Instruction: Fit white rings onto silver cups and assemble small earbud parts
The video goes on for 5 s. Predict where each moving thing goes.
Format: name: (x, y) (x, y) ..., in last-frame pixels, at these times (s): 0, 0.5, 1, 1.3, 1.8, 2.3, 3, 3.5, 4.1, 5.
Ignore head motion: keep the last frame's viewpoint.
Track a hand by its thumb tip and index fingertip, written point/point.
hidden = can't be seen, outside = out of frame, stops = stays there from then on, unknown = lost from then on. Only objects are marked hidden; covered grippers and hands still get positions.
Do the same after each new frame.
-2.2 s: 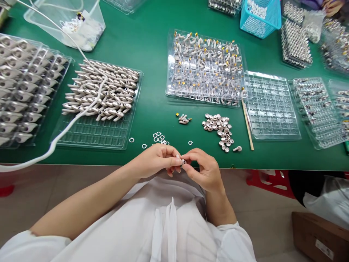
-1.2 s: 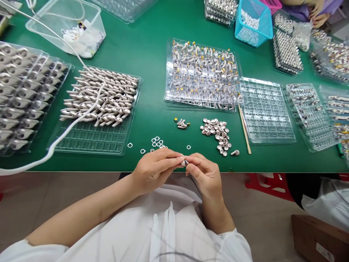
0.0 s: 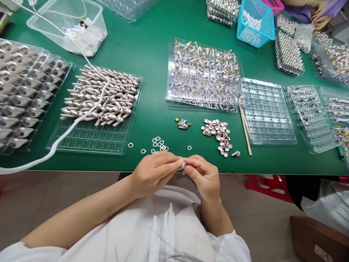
left hand: (176, 168)/(186, 166) (175, 169)/(184, 167) (174, 170)/(183, 169) (174, 171)/(183, 168) (174, 170)/(182, 169) (170, 170)/(181, 167) (170, 169)/(180, 168) (173, 168)/(180, 169) stops

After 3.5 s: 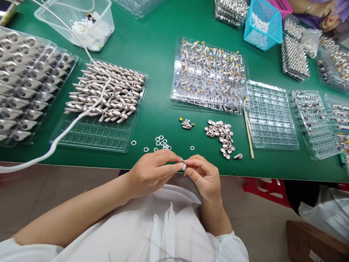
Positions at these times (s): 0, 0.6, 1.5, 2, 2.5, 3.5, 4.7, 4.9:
left hand: (177, 168)/(183, 169) (176, 170)/(184, 170) (176, 171)/(184, 171) (177, 169)/(183, 171) (175, 168)/(181, 169) (175, 167)/(187, 163) (176, 167)/(181, 169) (176, 167)/(182, 167)
right hand: (187, 170)/(184, 163) (186, 172)/(185, 166) (186, 174)/(185, 167) (185, 174)/(185, 168) (184, 172)/(183, 171) (181, 169)/(178, 161) (183, 172)/(181, 156) (183, 171)/(180, 156)

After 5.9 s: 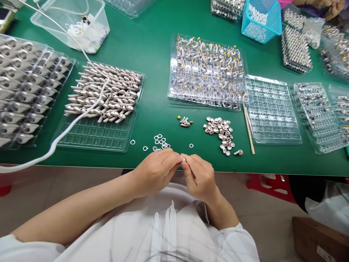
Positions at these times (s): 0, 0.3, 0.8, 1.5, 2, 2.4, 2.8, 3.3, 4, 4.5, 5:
left hand: (177, 162)/(183, 165) (177, 161)/(181, 165) (176, 160)/(181, 166) (181, 156)/(184, 158) (182, 158)/(187, 157) (181, 158)/(187, 160) (180, 161)/(189, 163) (183, 161)/(188, 159) (180, 164)/(190, 163) stops
right hand: (185, 166)/(178, 158) (185, 165)/(179, 157) (184, 165)/(180, 156) (188, 162)/(182, 150) (189, 162)/(183, 150) (189, 163)/(183, 153) (188, 163)/(181, 160) (188, 165)/(183, 154) (187, 166)/(181, 157) stops

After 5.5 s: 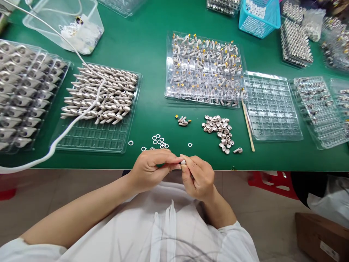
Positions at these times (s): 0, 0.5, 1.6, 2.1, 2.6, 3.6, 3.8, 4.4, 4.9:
small silver and white earbud assembly: (183, 162) (181, 159) (181, 164) (179, 160) (178, 156) (182, 161) stops
left hand: (178, 163)/(187, 164) (178, 161)/(185, 160) (177, 163)/(182, 167) (177, 160)/(179, 165) (178, 160)/(178, 156) (175, 163)/(182, 163) (174, 161)/(181, 162) (172, 160)/(179, 162) (173, 163)/(183, 164)
right hand: (186, 168)/(180, 157) (183, 165)/(179, 153) (182, 170)/(178, 157) (182, 167)/(178, 153) (181, 161)/(175, 149) (185, 165)/(182, 154) stops

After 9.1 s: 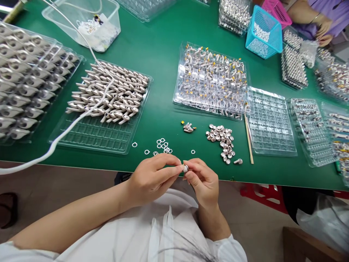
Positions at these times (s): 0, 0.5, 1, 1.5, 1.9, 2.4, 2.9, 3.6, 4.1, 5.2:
left hand: (177, 171)/(183, 171) (177, 172)/(186, 172) (176, 172)/(185, 172) (174, 172)/(184, 172) (173, 173)/(184, 173) (173, 174)/(183, 176) (168, 173)/(181, 174) (174, 174)/(186, 178) (175, 175)/(182, 178) (176, 168)/(188, 166)
right hand: (187, 173)/(185, 164) (187, 173)/(185, 163) (186, 175)/(184, 162) (186, 174)/(183, 165) (186, 175)/(184, 166) (186, 176)/(184, 167) (184, 176)/(181, 168) (186, 179)/(184, 169) (186, 178)/(184, 173) (182, 174)/(180, 161)

